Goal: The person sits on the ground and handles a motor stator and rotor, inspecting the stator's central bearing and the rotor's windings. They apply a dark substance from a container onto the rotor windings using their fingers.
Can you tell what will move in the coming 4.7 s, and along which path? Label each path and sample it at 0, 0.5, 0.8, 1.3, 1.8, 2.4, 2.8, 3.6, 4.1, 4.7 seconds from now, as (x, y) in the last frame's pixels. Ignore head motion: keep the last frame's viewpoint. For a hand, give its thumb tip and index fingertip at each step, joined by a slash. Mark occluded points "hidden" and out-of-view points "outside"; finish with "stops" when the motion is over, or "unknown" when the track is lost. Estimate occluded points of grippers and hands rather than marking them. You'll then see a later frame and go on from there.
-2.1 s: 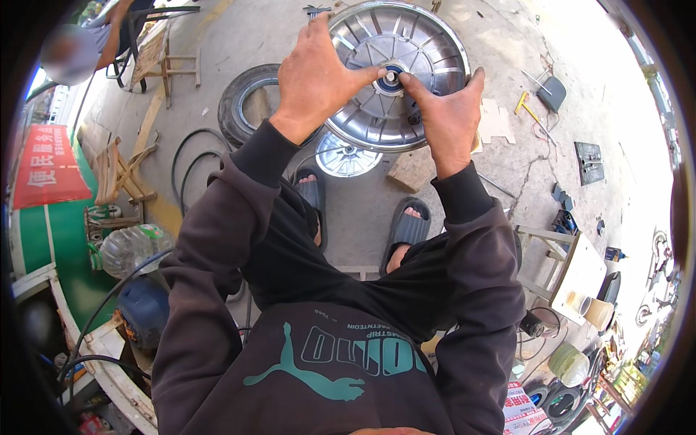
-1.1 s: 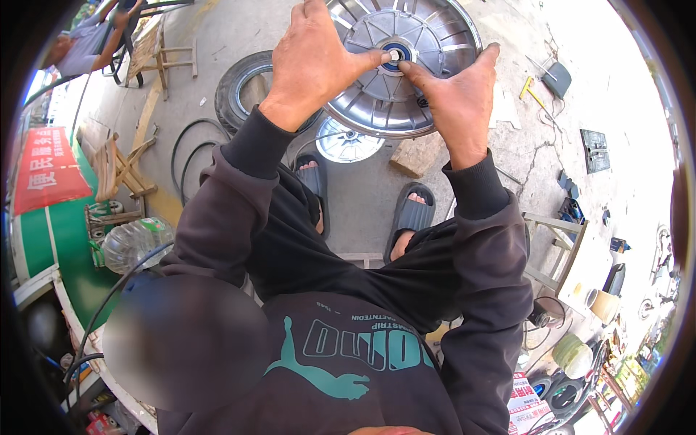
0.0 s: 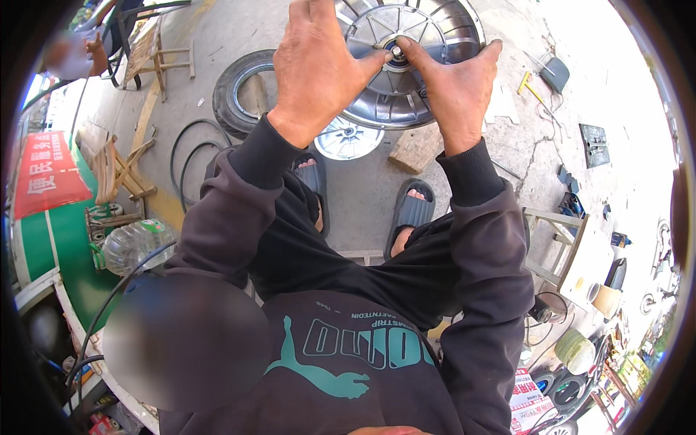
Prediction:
silver motor cover with blue bearing: (400, 54) (398, 46) (399, 46) (386, 28) (378, 28) (374, 27) (371, 13) (373, 19) (363, 9) (311, 23)
left hand: (374, 47)/outside outside outside outside outside (264, 4)/outside (270, 9)/outside (279, 13)/outside outside outside
right hand: (403, 46)/(485, 43) (410, 43)/(493, 42) (405, 42)/(497, 38) (402, 51)/(494, 12) (390, 86)/(410, 20) (372, 119)/(407, 61) (366, 101)/(403, 44) (365, 92)/(388, 60) (381, 101)/(396, 35) (643, 123)/(593, 65)

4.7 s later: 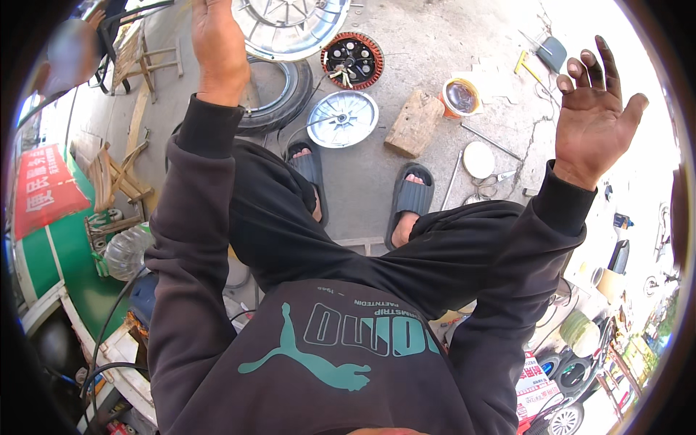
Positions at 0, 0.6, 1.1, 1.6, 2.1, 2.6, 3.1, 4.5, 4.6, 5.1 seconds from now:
silver motor cover with blue bearing: (287, 13) (462, 159) (454, 180) (461, 176) stops
copper-wound stator with axle and cable: (352, 61) (352, 61) (352, 61) (352, 61) (352, 61) (349, 59) (349, 59) (346, 58) (348, 59) (367, 60)
left hand: outside (437, 142)/(444, 146) (432, 172)/(438, 177) (440, 170)/(429, 169) (295, 154)/(284, 109) (320, 181)/(304, 138) (321, 183)/(305, 136) (333, 185)/(318, 138) (334, 184)/(319, 138) (336, 180)/(321, 137)
right hand: (645, 105)/(591, 42) (650, 178)/(632, 140) (630, 147)/(615, 120) (576, 53)/(529, 27) (364, 87)/(360, 75) (355, 83)/(348, 69) (355, 87)/(344, 70) (344, 77)/(335, 69) (347, 76)/(338, 68) (383, 77)/(365, 70)

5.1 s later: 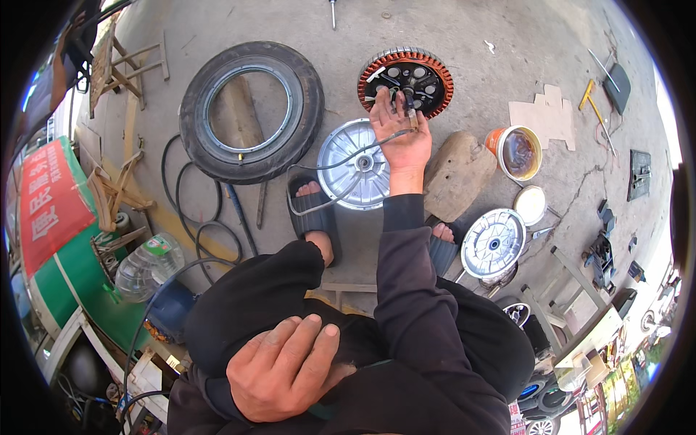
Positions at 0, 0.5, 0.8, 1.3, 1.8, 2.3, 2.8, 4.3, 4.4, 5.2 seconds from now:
copper-wound stator with axle and cable: (406, 84) (429, 79) (454, 92) (433, 87) (422, 88) (407, 83) (401, 83) (387, 79) stops
left hand: (345, 359)/(327, 325) (311, 334)/(303, 285) (470, 83)/(462, 46) (422, 121)/(418, 113) (402, 170)/(413, 139) (395, 179)/(405, 145) (386, 179)/(398, 146) (331, 170)/(340, 139) stops
right hand: (425, 106)/(401, 91) (448, 106)/(430, 104) (478, 109)/(493, 112) (550, 147)/(542, 118) (525, 168)/(519, 139) (532, 172)/(522, 148) (454, 125)/(427, 106) (397, 142)/(378, 107) (397, 143)/(378, 107) (402, 134)/(379, 103)

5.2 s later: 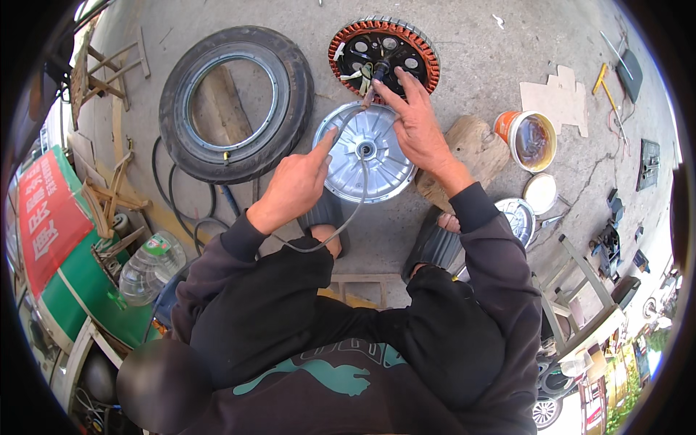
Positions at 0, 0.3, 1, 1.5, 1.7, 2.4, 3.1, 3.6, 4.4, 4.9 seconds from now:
copper-wound stator with axle and cable: (384, 60) (381, 59) (384, 61) (382, 61) (383, 60) (377, 60) (379, 59) (380, 59) (391, 63) (427, 62)
left hand: (324, 163)/(332, 128) (323, 163)/(329, 128) (324, 163)/(332, 129) (323, 163)/(329, 128) (323, 162)/(331, 128) (316, 157)/(320, 125) (314, 157)/(321, 124) (315, 157)/(321, 124) (372, 101)/(386, 118) (447, 106)/(438, 118)
right hand: (402, 119)/(374, 85) (398, 125)/(369, 91) (399, 129)/(374, 92) (377, 145)/(364, 99) (390, 126)/(368, 90) (365, 140)/(366, 86) (390, 126)/(362, 86) (388, 126)/(364, 81) (494, 143)/(516, 110) (544, 147)/(569, 132)

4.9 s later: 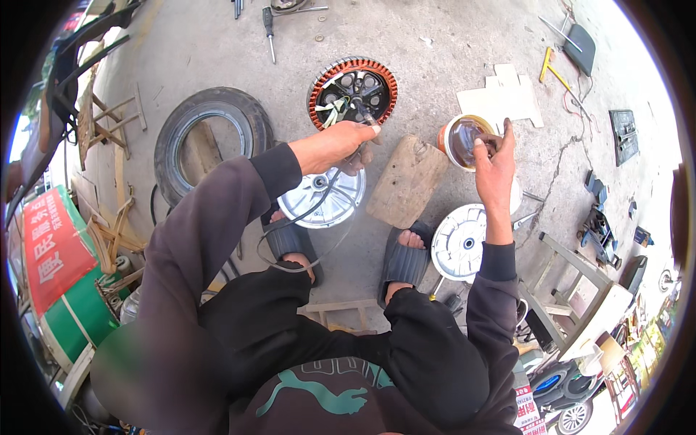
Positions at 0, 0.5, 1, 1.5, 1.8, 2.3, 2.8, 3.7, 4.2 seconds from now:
copper-wound stator with axle and cable: (352, 96) (349, 98) (358, 78) (352, 84) (366, 84) (356, 83) (359, 82) (349, 82) (346, 81)
left hand: (376, 129)/(372, 143) (327, 124)/(320, 103) (334, 81)/(323, 57) (341, 62)/(344, 42) (367, 128)/(362, 63) (343, 142)/(350, 158) (349, 141)/(352, 163) (361, 138)/(358, 168) (360, 140)/(353, 170)
right hand: (482, 144)/(508, 122) (503, 160)/(522, 136) (483, 154)/(484, 130) (480, 154)/(481, 130) (470, 144)/(480, 125) (507, 164)/(494, 140) (501, 160)/(492, 148) (393, 110)/(370, 102) (398, 115)/(369, 107)

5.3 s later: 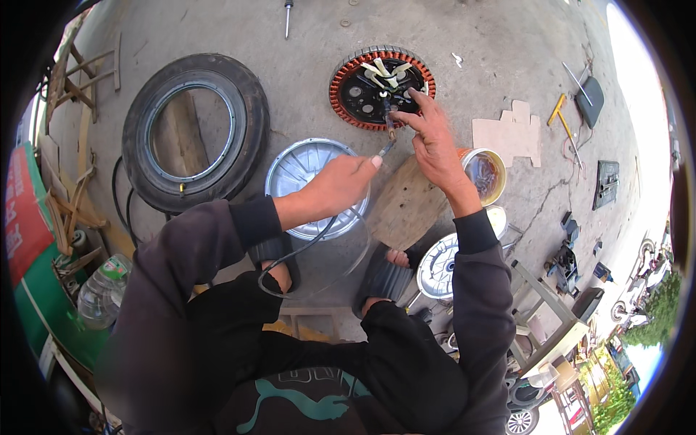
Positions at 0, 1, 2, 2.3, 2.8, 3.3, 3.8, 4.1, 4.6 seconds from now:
left hand: (380, 159)/(363, 188) (389, 156)/(371, 186) (394, 158)/(375, 189) (396, 158)/(375, 189) (393, 158)/(376, 189) (403, 158)/(385, 183) (408, 157)/(392, 179) stops
right hand: (423, 136)/(398, 116) (420, 124)/(391, 118) (432, 138)/(397, 117) (435, 140)/(403, 119) (430, 129)/(402, 113) (422, 112)/(396, 103) (433, 116)/(405, 116) stops

